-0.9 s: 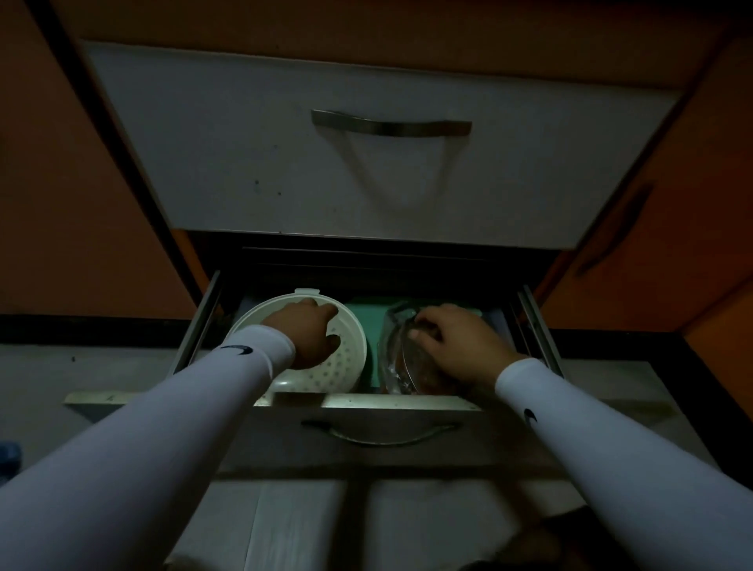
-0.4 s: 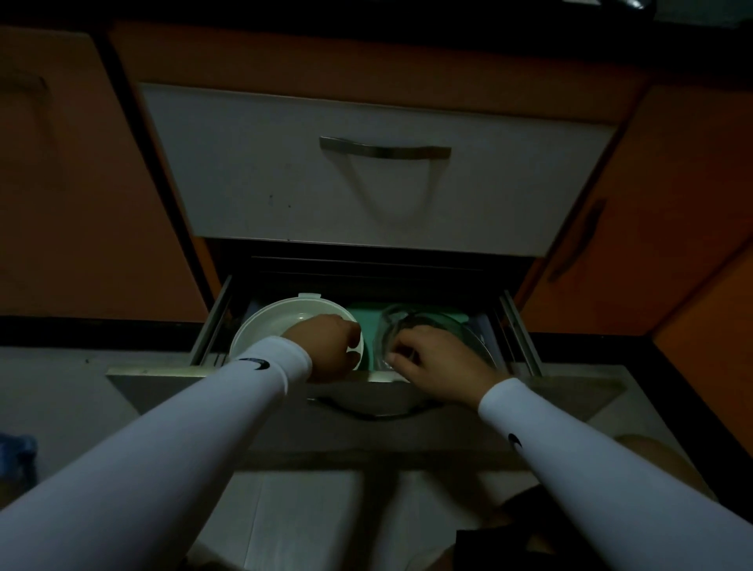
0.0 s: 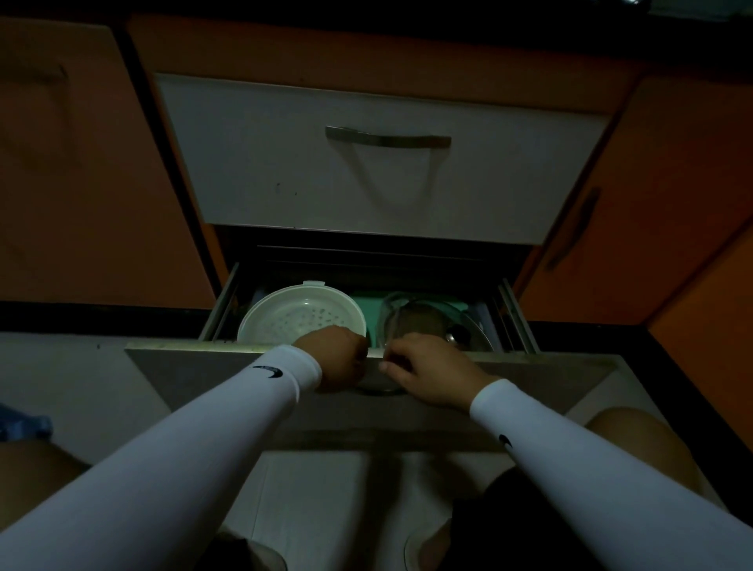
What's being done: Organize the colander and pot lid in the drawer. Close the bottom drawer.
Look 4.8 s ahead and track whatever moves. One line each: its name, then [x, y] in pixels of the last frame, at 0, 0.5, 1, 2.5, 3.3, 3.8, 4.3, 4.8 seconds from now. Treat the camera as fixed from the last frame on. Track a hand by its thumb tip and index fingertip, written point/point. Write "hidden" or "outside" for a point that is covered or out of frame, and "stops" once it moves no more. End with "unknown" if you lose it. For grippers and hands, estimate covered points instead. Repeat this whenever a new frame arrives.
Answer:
white drawer with metal handle: [374, 360] [374, 360] [373, 364] [373, 348] [375, 320] [375, 310] [376, 298] [376, 287]
left hand: [363, 360]/[360, 358] [357, 385]/[364, 378] [359, 396]/[372, 376] [363, 359]/[359, 360] [364, 329]/[359, 331] [364, 316]/[359, 320] [365, 301]/[361, 305] [367, 289]/[363, 291]
right hand: [378, 363]/[384, 364] [381, 385]/[388, 379] [383, 397]/[386, 387] [382, 364]/[390, 370] [381, 334]/[387, 338] [382, 322]/[391, 329] [381, 307]/[388, 313] [380, 294]/[387, 301]

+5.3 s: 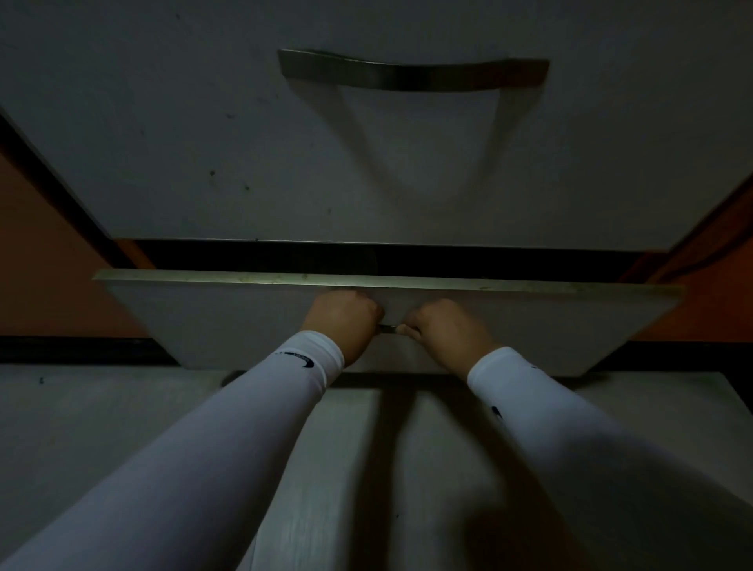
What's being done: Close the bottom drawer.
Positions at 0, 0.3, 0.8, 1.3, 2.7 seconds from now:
white drawer with metal handle: [391, 311] [391, 301] [391, 293] stops
left hand: [377, 317]/[370, 314] [378, 302]/[369, 302] [375, 290]/[368, 290] [373, 286]/[366, 287] [376, 293]/[371, 284]
right hand: [397, 324]/[404, 329] [396, 309]/[405, 316] [396, 297]/[403, 304] [394, 293]/[402, 300] [399, 299]/[412, 294]

